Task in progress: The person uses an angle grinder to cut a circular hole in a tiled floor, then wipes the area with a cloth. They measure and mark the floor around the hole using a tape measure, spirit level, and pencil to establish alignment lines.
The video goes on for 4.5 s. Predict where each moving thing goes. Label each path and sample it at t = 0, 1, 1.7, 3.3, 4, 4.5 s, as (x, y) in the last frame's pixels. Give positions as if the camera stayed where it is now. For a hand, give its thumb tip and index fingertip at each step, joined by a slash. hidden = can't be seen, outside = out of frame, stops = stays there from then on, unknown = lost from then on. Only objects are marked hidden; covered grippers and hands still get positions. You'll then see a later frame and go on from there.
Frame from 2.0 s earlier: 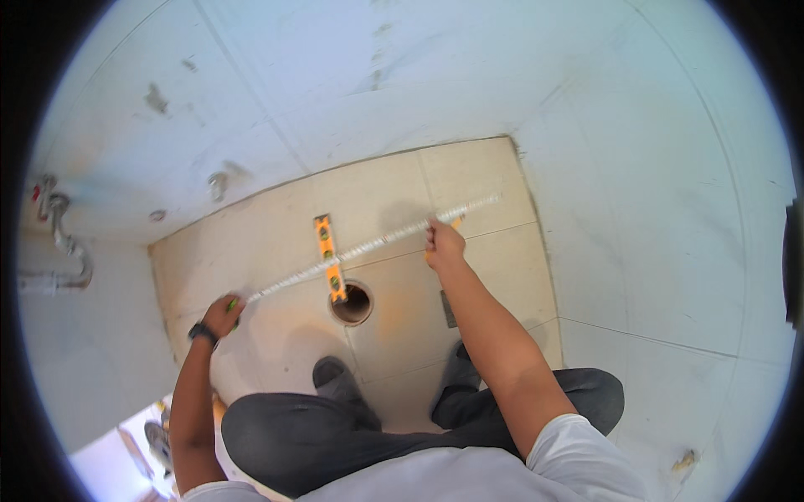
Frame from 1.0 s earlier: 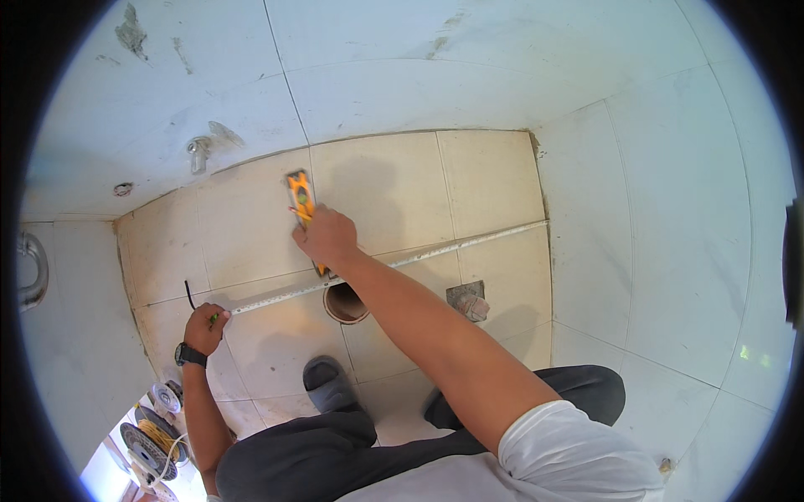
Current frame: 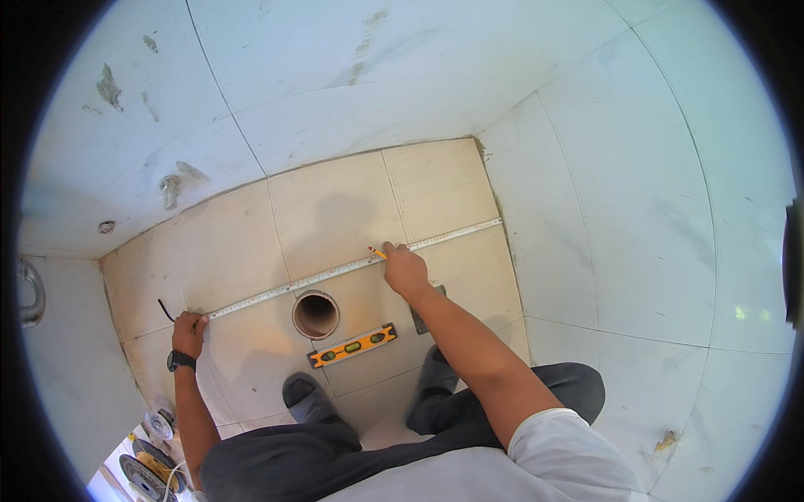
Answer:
green tape measure: (199, 320) (205, 318) (203, 316) (195, 294) (192, 274) (193, 274)
yellow pencil: (378, 254) (408, 240) (407, 239) (407, 206) (405, 199) (338, 211)
left hand: (205, 317)/(202, 319) (213, 316)/(209, 316) (213, 313)/(208, 315) (203, 288)/(201, 289) (199, 269)/(196, 270) (200, 271)/(198, 272)
right hand: (389, 258)/(389, 252) (410, 247)/(413, 242) (411, 245)/(414, 242) (413, 209)/(411, 206) (414, 206)/(409, 199) (323, 204)/(324, 224)

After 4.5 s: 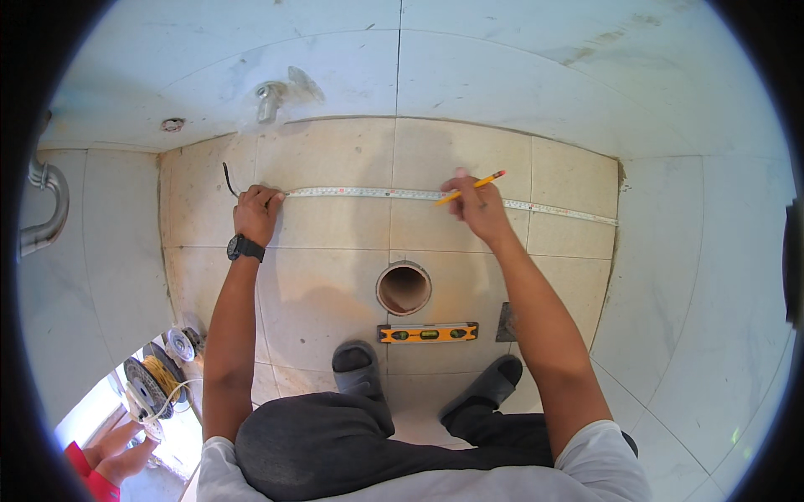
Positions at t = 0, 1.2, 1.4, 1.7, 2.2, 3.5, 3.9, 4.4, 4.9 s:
green tape measure: (270, 196) (271, 199) (271, 199) (270, 200) (271, 201) (260, 229) (300, 259) (290, 290) (281, 293)
orange spirit level: (427, 333) (427, 333) (427, 333) (427, 333) (427, 333) (427, 333) (427, 333) (416, 331) (399, 217)
yellow pencil: (471, 187) (449, 186) (449, 187) (450, 186) (446, 188) (528, 216) (458, 253) (432, 246) (405, 239)
left hand: (280, 195)/(277, 195) (281, 200)/(279, 198) (281, 200)/(279, 198) (281, 201)/(279, 199) (279, 201)/(277, 198) (271, 228)/(268, 228) (322, 266)/(311, 248) (308, 287)/(285, 265) (340, 237)/(326, 209)
right hand: (458, 174)/(449, 194) (423, 189)/(419, 189) (423, 189)/(420, 189) (423, 189)/(420, 188) (420, 190)/(419, 189) (537, 229)/(538, 220) (469, 263)/(476, 257) (432, 338)/(434, 320) (393, 255)/(421, 245)

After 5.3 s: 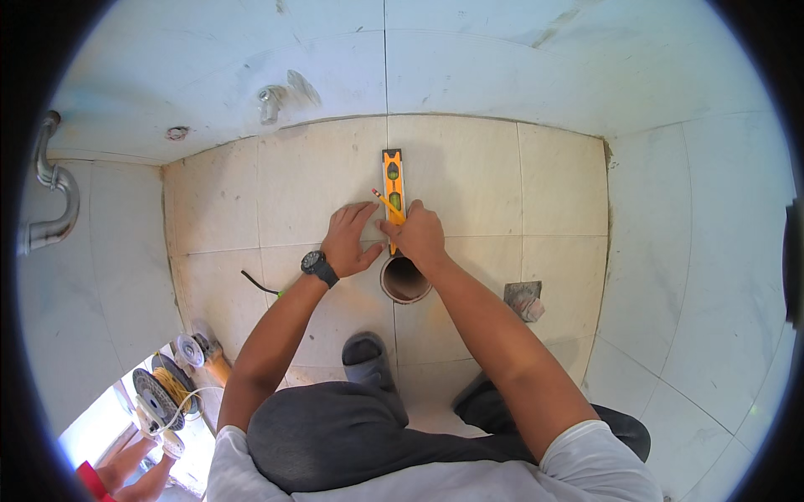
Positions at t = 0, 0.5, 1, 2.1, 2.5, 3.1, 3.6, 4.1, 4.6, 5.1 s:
yellow pencil: (388, 205) (414, 186) (407, 179) (410, 182) (410, 182) (410, 183) (410, 182) (409, 183) (409, 184) (447, 148)
left hand: (384, 246)/(375, 203) (398, 259)/(397, 195) stops
right hand: (382, 223)/(411, 222) (401, 207)/(415, 211) (398, 201)/(409, 202) (400, 201)/(407, 208) (401, 202)/(407, 210) (401, 203)/(407, 210) (401, 202)/(407, 209) (401, 203)/(406, 210) (402, 204)/(408, 211) (429, 154)/(430, 158)

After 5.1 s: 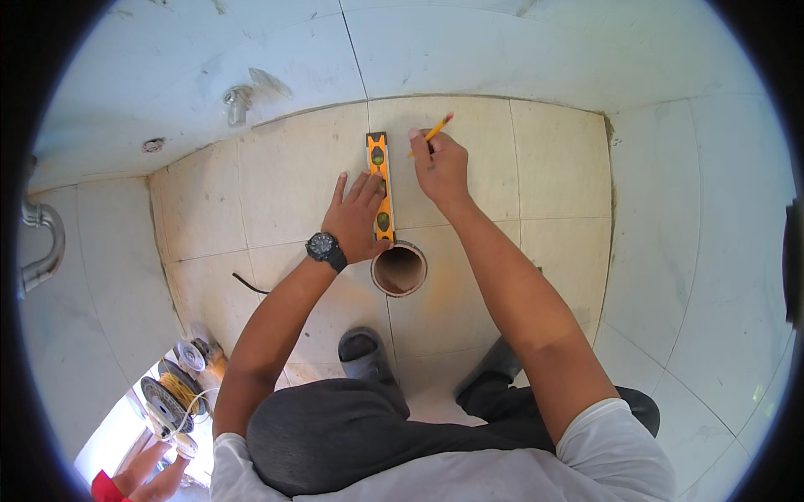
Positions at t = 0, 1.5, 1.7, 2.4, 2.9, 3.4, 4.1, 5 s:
orange spirit level: (381, 188) (379, 187) (379, 187) (381, 187) (382, 186) (386, 154) (376, 149) (375, 153)
yellow pencil: (433, 131) (410, 259) (412, 227) (411, 248) (388, 203) (394, 169) (375, 174) (410, 194)
left hand: (389, 240)/(380, 189) (385, 232)/(380, 190) (386, 232)/(380, 189) (388, 232)/(382, 190) (380, 243)/(360, 178) (374, 215)/(356, 166) (368, 210)/(357, 157) unknown
right hand: (414, 138)/(416, 142) (400, 244)/(403, 240) (401, 217)/(404, 212) (402, 244)/(407, 241) (374, 218)/(402, 214) (382, 182)/(410, 176) (368, 185)/(395, 178) (392, 205)/(393, 204)

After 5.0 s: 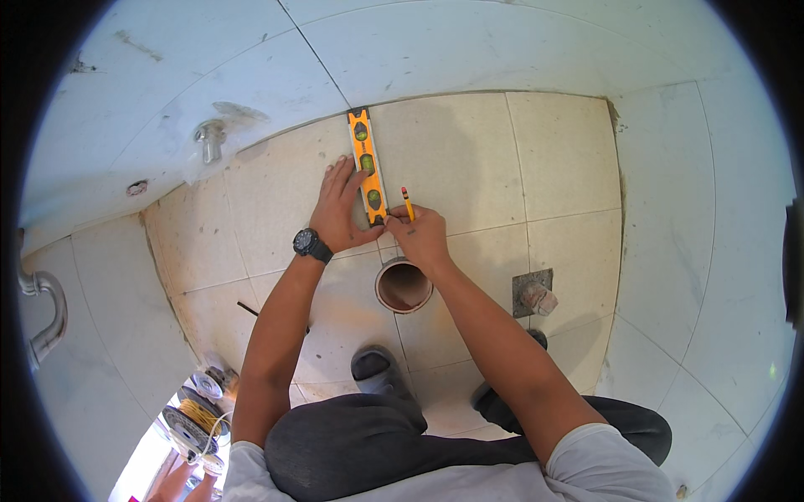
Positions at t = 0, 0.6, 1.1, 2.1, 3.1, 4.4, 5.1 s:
orange spirit level: (367, 166) (368, 165) (370, 166) (370, 167) (369, 165) (329, 133) (392, 164)
yellow pencil: (408, 205) (410, 203) (452, 188) (390, 152) (389, 144) (464, 230) (432, 137)
right hand: (390, 218)/(392, 217) (389, 218)/(392, 217) (434, 171)/(426, 186) (381, 148)/(378, 133) (380, 138)/(377, 123) (454, 230)/(453, 219) (414, 149)/(418, 127)

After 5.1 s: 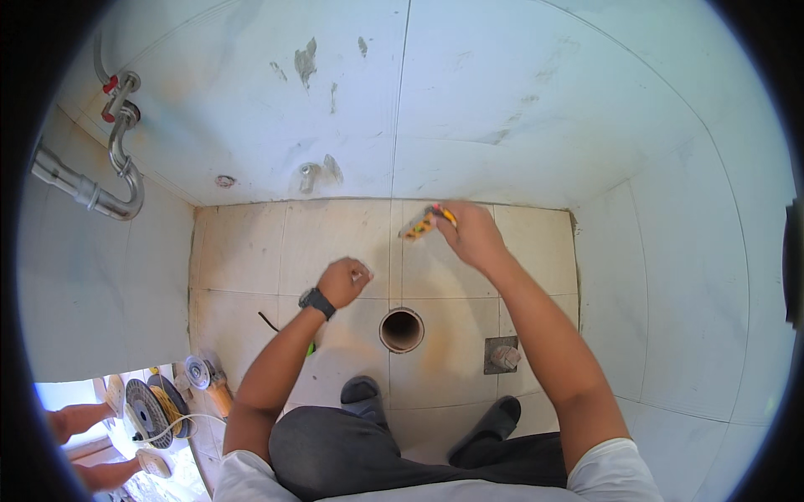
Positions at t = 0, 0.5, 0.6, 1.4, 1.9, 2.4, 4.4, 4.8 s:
orange spirit level: (421, 226) (398, 182) stops
yellow pencil: (446, 215) (399, 166) (400, 166) (394, 164) (394, 163) (393, 162) (438, 305) (427, 310)
left hand: (370, 274)/(363, 271) (385, 178)/(382, 162) (385, 177)/(381, 161) (387, 165)/(391, 154) (389, 164)/(393, 153) (387, 164)/(394, 153) (398, 160)/(396, 163) (396, 156)/(395, 156)
right hand: (436, 218)/(439, 209) (406, 174)/(409, 171) (406, 172)/(409, 171) (401, 170)/(404, 161) (403, 169)/(405, 159) (406, 168)/(407, 160) (439, 281)/(434, 295) (431, 286)/(427, 299)

